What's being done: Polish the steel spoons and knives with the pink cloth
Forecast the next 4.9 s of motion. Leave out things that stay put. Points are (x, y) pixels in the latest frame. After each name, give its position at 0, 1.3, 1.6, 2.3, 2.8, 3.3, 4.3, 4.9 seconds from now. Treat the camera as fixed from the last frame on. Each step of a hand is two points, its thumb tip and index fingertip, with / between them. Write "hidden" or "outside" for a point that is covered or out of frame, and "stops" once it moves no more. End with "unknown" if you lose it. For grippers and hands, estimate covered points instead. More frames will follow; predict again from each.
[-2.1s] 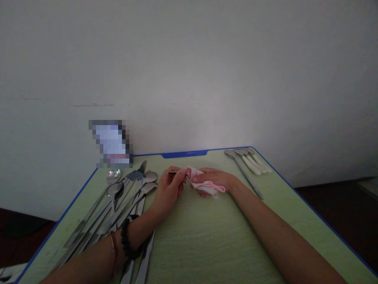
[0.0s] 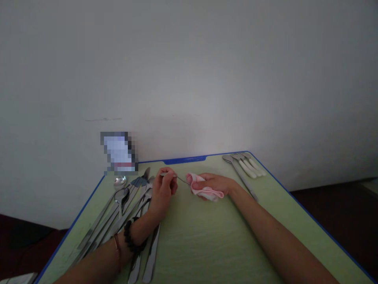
pink and white cloth: (203, 188) (205, 203) (205, 200) stops
steel spoon: (183, 181) (239, 171) (237, 169) (233, 172) (234, 173) (226, 175) (234, 173) (234, 172)
left hand: (174, 170)/(174, 175) (210, 210)/(208, 194) (209, 206)/(208, 192) stops
right hand: (193, 187)/(198, 190) (246, 175)/(239, 165) (243, 175)/(237, 172) (238, 175)/(239, 176) (238, 176)/(238, 176) (232, 174)/(237, 172) (236, 177)/(238, 177) (238, 174)/(237, 176)

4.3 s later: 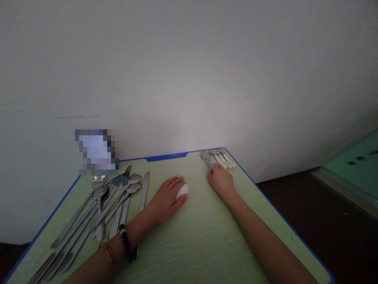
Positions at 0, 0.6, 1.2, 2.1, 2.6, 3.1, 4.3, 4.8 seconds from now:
right hand: (211, 169)/(213, 169) (213, 167)/(213, 169) (215, 167)/(215, 170) (215, 167)/(215, 165) (210, 164)/(208, 165) (213, 162)/(211, 163) stops

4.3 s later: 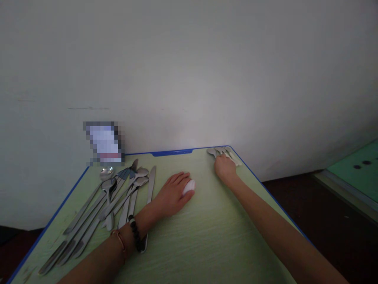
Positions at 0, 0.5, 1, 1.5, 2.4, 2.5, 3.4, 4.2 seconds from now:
pink and white cloth: (189, 186) (189, 186) (183, 195) (177, 179) (172, 185) (173, 182) (190, 159) (181, 169)
steel spoon: (128, 191) (128, 191) (128, 191) (132, 190) (128, 194) (135, 190) (171, 191) (172, 195)
left hand: (193, 192)/(193, 181) (193, 192)/(193, 180) (179, 182)/(184, 175) (135, 182)/(133, 179) (139, 183)/(135, 188) (144, 182)/(140, 188) (180, 175)/(182, 181) (180, 182)/(180, 192)
right hand: (220, 159)/(218, 160) (219, 159)/(217, 160) (203, 162)/(203, 154) (182, 168)/(182, 168) (174, 180)/(175, 173) (175, 179)/(178, 174) (192, 157)/(197, 155) (180, 170)/(181, 161)

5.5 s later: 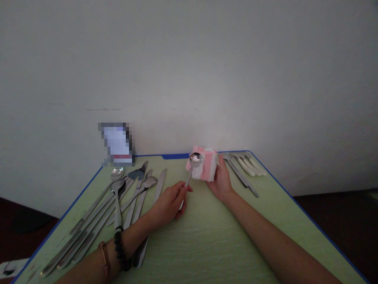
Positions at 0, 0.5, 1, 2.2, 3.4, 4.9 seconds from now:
pink and white cloth: (204, 164) (196, 162) (202, 168) (207, 167) (197, 172) (205, 165)
steel spoon: (188, 181) (188, 183) (192, 190) (192, 189) (189, 186) (197, 180)
left hand: (188, 186)/(192, 192) (189, 189)/(192, 195) (191, 197)/(190, 204) (193, 195)/(189, 205) (192, 192)/(190, 200) (192, 190)/(189, 204)
right hand: (214, 154)/(202, 156) (202, 163)/(192, 159) (196, 165)/(197, 168) (204, 158)/(200, 162) (198, 164)/(190, 170) (207, 157)/(199, 161)

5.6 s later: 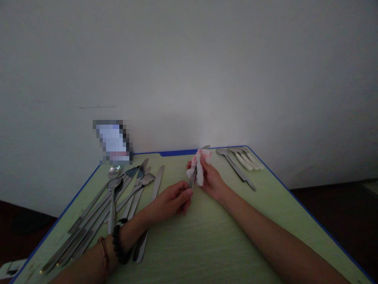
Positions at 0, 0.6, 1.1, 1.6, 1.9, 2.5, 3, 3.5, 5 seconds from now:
pink and white cloth: (199, 164) (190, 170) (192, 169) (190, 168) (200, 162) (200, 164) (203, 166) (198, 166) (203, 162)
steel spoon: (193, 177) (190, 170) (189, 173) (188, 184) (184, 175) (188, 179) (187, 182) (185, 180) (187, 185)
left hand: (194, 190)/(187, 200) (186, 180)/(184, 191) (189, 185)/(184, 197) (193, 192)/(191, 202) (188, 180)/(188, 190) (187, 183)/(185, 197) (183, 179)/(190, 192) (188, 181)/(191, 186) (190, 185)/(191, 195)
right hand: (201, 153)/(195, 159) (185, 167)/(181, 169) (192, 161)/(184, 168) (191, 163)/(183, 169) (206, 151)/(197, 154) (199, 155)/(195, 162) (203, 151)/(196, 157) (205, 151)/(196, 156) (198, 158)/(194, 164)

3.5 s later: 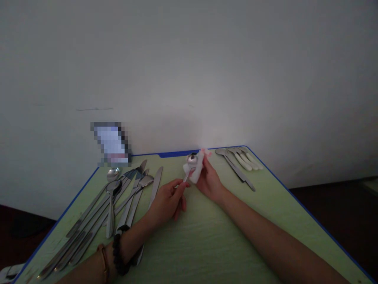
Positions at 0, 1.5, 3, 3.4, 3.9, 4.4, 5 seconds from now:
pink and white cloth: (197, 166) (201, 163) (203, 164) (208, 161) (208, 161) (206, 161) (200, 165)
steel spoon: (184, 181) (185, 186) (188, 186) (191, 186) (192, 188) (193, 185) (189, 187)
left hand: (187, 182)/(190, 187) (189, 186)/(190, 196) (189, 190)/(187, 200) (191, 195)/(196, 195) (193, 198)/(197, 197) (192, 195)/(197, 194) (191, 193)/(194, 194)
right hand: (204, 152)/(195, 157) (197, 159)/(193, 165) (197, 159)/(193, 163) (205, 153)/(197, 159) (204, 153)/(197, 158) (200, 155)/(196, 161) (196, 157)/(191, 163)

